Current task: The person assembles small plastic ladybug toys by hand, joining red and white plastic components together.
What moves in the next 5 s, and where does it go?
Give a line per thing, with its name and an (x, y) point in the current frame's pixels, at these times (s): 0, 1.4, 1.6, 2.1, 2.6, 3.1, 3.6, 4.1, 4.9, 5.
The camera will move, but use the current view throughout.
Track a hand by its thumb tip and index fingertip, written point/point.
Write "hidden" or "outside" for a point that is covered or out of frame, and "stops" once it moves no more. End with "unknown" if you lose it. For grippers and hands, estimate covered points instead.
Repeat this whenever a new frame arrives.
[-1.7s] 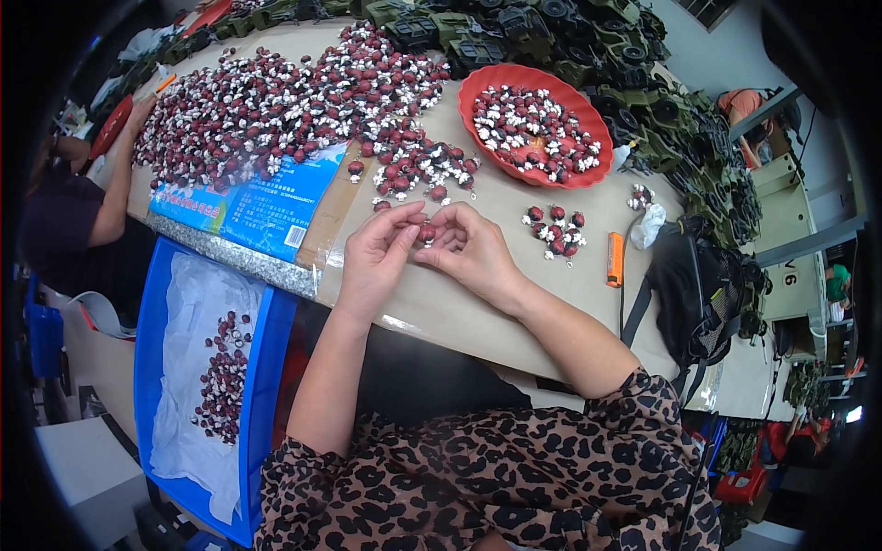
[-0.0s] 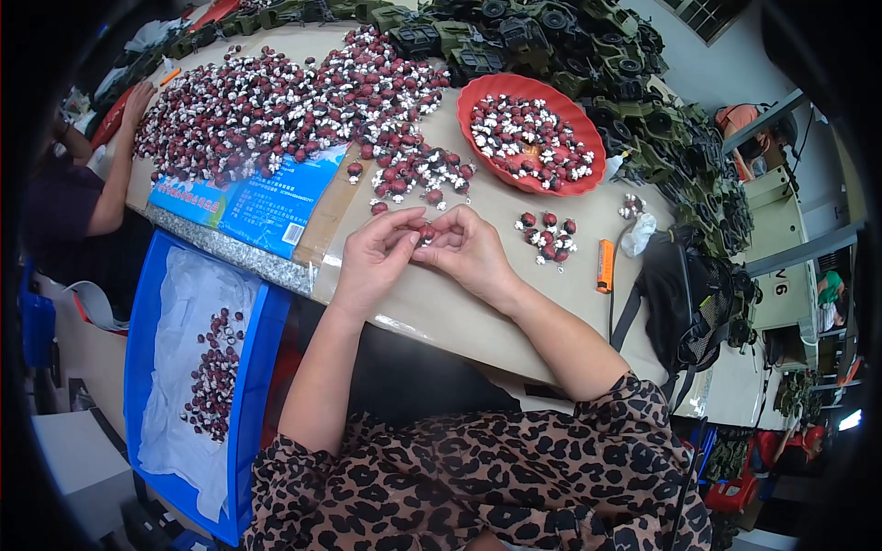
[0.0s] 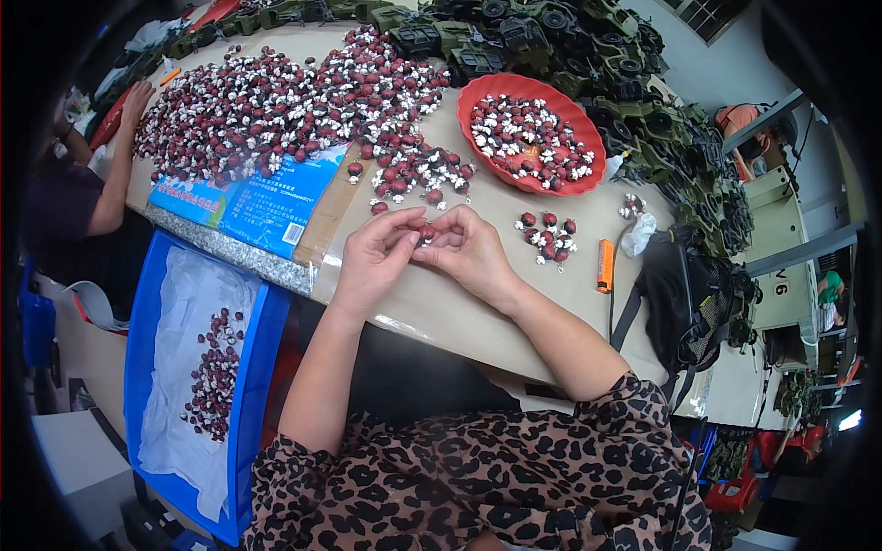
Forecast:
red and white ladybug toy: (434, 198) (434, 196) (418, 218) (418, 222) (422, 221) (423, 221) (422, 219) (386, 240) hidden hidden
red and white ladybug toy: (460, 186) (460, 186) (460, 186) (460, 186) (460, 186) (460, 186) (460, 186) (458, 179) (416, 208) (414, 211)
left hand: (417, 240)/(422, 213) (409, 228)/(412, 203) (409, 224)/(413, 200) (410, 226)/(416, 207) (412, 227)/(417, 205) (413, 225)/(423, 208) (419, 229)/(426, 208) (393, 225)/(405, 209) (403, 222)/(406, 201) (406, 222)/(409, 202)
right hand: (419, 251)/(436, 235) (440, 209)/(439, 184) (427, 221)/(419, 214) (427, 228)/(421, 215) (422, 237)/(421, 218) (435, 225)/(421, 220) (434, 222)/(422, 219) (460, 195)/(467, 175) (432, 215)/(429, 215) (430, 219)/(429, 217)

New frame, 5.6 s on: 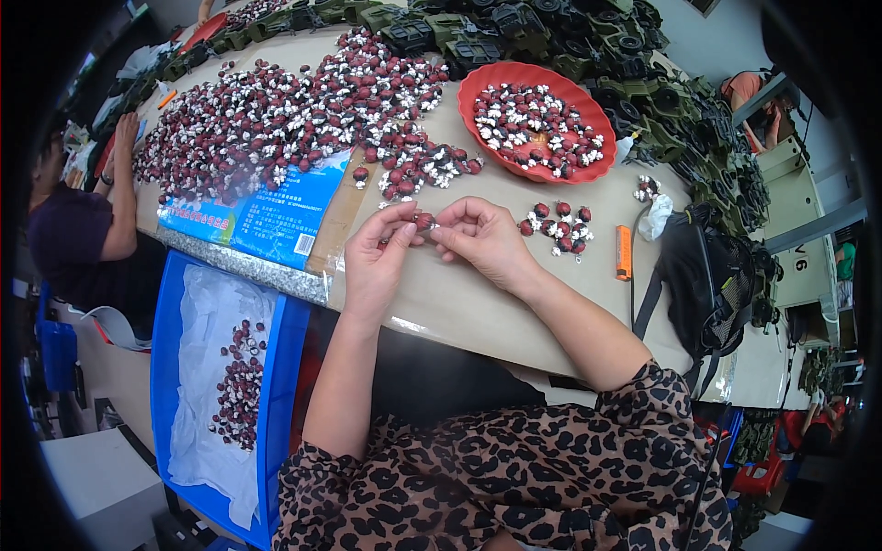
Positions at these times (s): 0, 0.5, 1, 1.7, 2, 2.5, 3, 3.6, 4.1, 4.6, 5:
red and white ladybug toy: (425, 222) (425, 224) (417, 226) (358, 248) hidden hidden hidden hidden hidden hidden hidden
red and white ladybug toy: hidden hidden hidden (390, 212) (389, 210) (419, 213) (425, 215) (416, 223) (418, 227) stops
left hand: (415, 228)/(416, 205) (414, 226)/(422, 213) (424, 234)/(425, 217) (320, 214)/(352, 227) (352, 209)/(365, 210) (420, 228)/(417, 209) (415, 228)/(420, 209) (407, 228)/(416, 206) (410, 227)/(424, 211) (402, 222)/(411, 213) (406, 224)/(412, 220)
right hand: (438, 231)/(439, 225) (443, 227)/(423, 229) (441, 228)/(424, 233) (455, 213)/(451, 204) (395, 223)/(396, 202) (431, 216)/(431, 208) (436, 217)/(427, 206) (426, 243)/(431, 237) (425, 248)/(435, 243) (430, 232)/(420, 237) (424, 238)/(415, 241)

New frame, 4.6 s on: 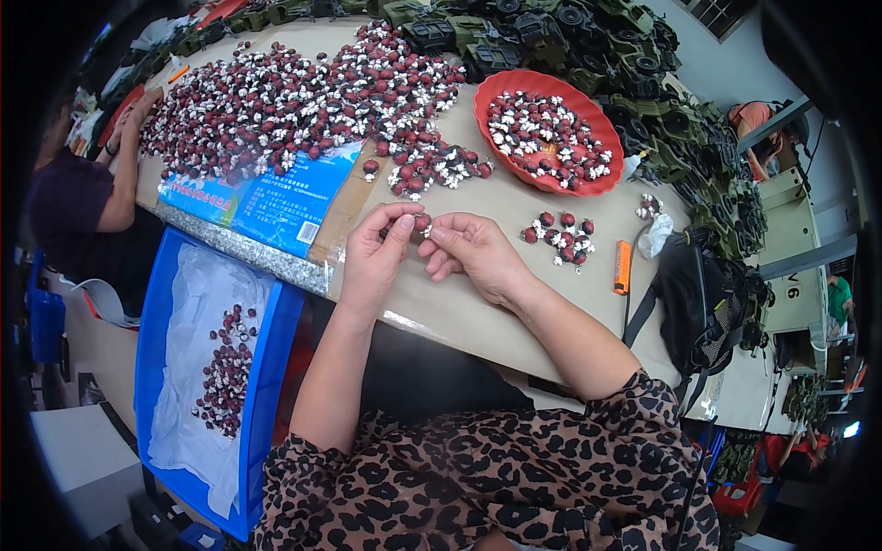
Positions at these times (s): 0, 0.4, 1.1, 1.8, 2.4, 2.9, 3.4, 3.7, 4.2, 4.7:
red and white ladybug toy: (422, 225) (427, 228) (423, 231) (406, 235) hidden hidden hidden hidden hidden hidden
cluster of ladybug toys: (427, 160) (427, 160) (427, 160) (427, 160) (408, 150) (440, 201) (453, 203) stops
handful of ladybug toys: hidden hidden hidden hidden hidden hidden (349, 213) (379, 233) (406, 250) (407, 247)
left hand: (411, 218)/(420, 210) (415, 221)/(421, 218) (414, 219)/(428, 221) (411, 216)/(416, 220) (388, 148)/(379, 132) (425, 193)/(420, 176) (336, 183)/(347, 198) (374, 194)/(386, 196) (434, 246)/(437, 223) (433, 245)/(436, 225)
right hand: (437, 231)/(426, 235) (431, 236)/(421, 239) (423, 249)/(422, 254) (430, 247)/(434, 237) (419, 139)/(430, 116) (445, 199)/(445, 171) (509, 201)/(509, 193) (513, 198)/(517, 191) (464, 229)/(452, 233) (456, 239)/(449, 230)

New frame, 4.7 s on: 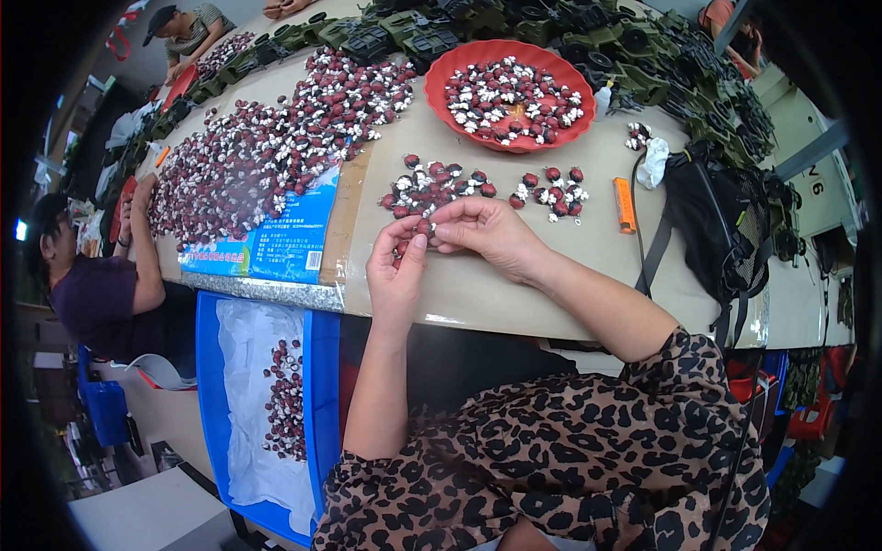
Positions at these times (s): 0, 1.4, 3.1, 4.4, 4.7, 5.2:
handful of ladybug toys: (401, 249) (408, 259) (419, 269) (429, 261) stops
red and white ladybug toy: (426, 227) (443, 247) hidden hidden hidden hidden
red and white ladybug toy: hidden hidden (483, 210) (453, 237) (456, 235) (449, 237)
left hand: (424, 240)/(423, 221) (431, 247)/(437, 237) (401, 231)/(410, 247) (462, 253)/(448, 227) (459, 251)/(448, 227) (454, 250)/(444, 225)
right hand: (443, 228)/(436, 221) (449, 254)/(445, 250) (487, 230)/(485, 208) (466, 243)/(455, 229) (466, 243)/(458, 227) (464, 243)/(464, 238)

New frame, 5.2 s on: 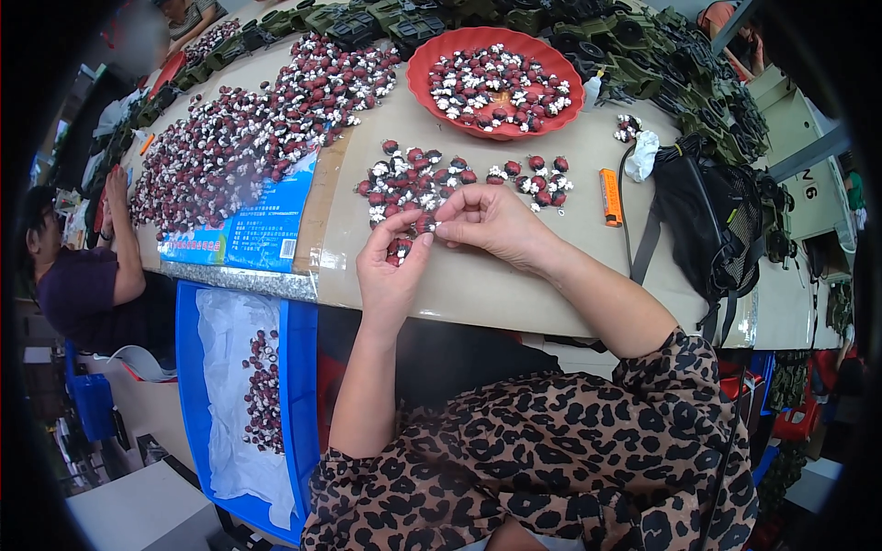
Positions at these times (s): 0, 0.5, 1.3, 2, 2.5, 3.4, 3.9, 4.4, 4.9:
handful of ladybug toys: (398, 249) (377, 259) (392, 247) (391, 246) (395, 249) (276, 297) (258, 409) hidden hidden
red and white ladybug toy: (426, 225) (376, 230) hidden hidden hidden hidden hidden hidden hidden
red and white ladybug toy: hidden (466, 178) (427, 222) (425, 222) (426, 226) hidden hidden hidden hidden
left hand: (431, 238)/(421, 212) (378, 233)/(377, 213) (419, 232)/(417, 212) (419, 237)/(419, 214) (420, 237)/(420, 214) (260, 301)/(265, 274) (236, 413)/(252, 407) (391, 212)/(386, 188) (431, 228)/(430, 197)
right hand: (441, 231)/(442, 226) (464, 183)/(467, 187) (443, 229)/(443, 214) (443, 222)/(432, 213) (441, 227)/(429, 227) (479, 171)/(473, 170) (455, 214)/(458, 182) (452, 203)/(444, 195) (452, 208)/(429, 202)

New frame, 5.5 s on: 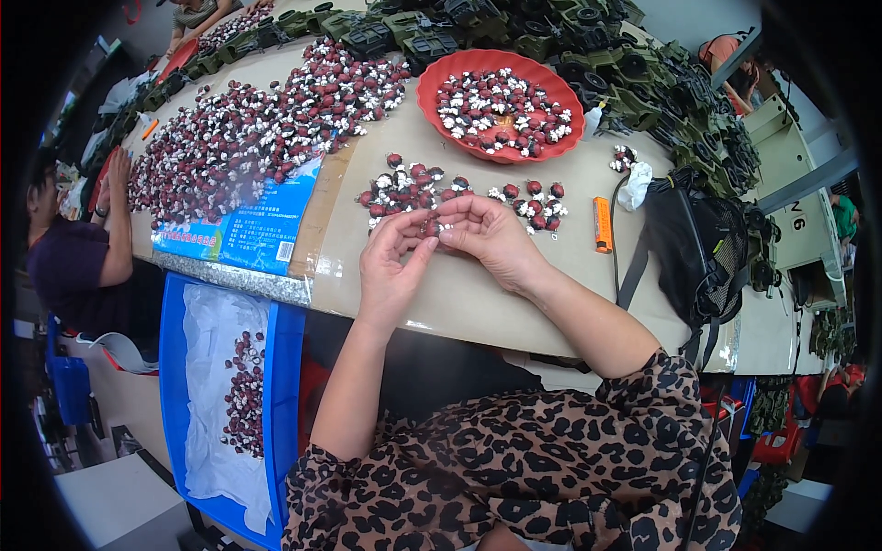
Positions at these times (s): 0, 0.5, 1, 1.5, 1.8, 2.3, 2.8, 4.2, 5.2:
red and white ladybug toy: (431, 227) (429, 228) (405, 231) hidden hidden hidden hidden hidden hidden
red and white ladybug toy: hidden hidden (467, 196) (432, 234) (430, 232) (431, 232) (430, 232) (394, 256) hidden
red and white ladybug toy: hidden hidden hidden (448, 195) (448, 195) (448, 195) (448, 195) (449, 197) (434, 231)
left hand: (432, 243)/(426, 213) (429, 242)/(422, 209) (411, 240)/(418, 216) (421, 242)/(417, 213) (424, 245)/(426, 216) (428, 245)/(432, 218) (429, 246)/(431, 216) (392, 229)/(400, 226) (424, 237)/(430, 221)
right hand: (446, 234)/(442, 215) (449, 234)/(447, 220) (469, 213)/(474, 192) (438, 248)/(435, 217) (437, 246)/(433, 230) (439, 244)/(436, 233) (440, 237)/(434, 230) (458, 210)/(455, 189) (437, 246)/(436, 223)

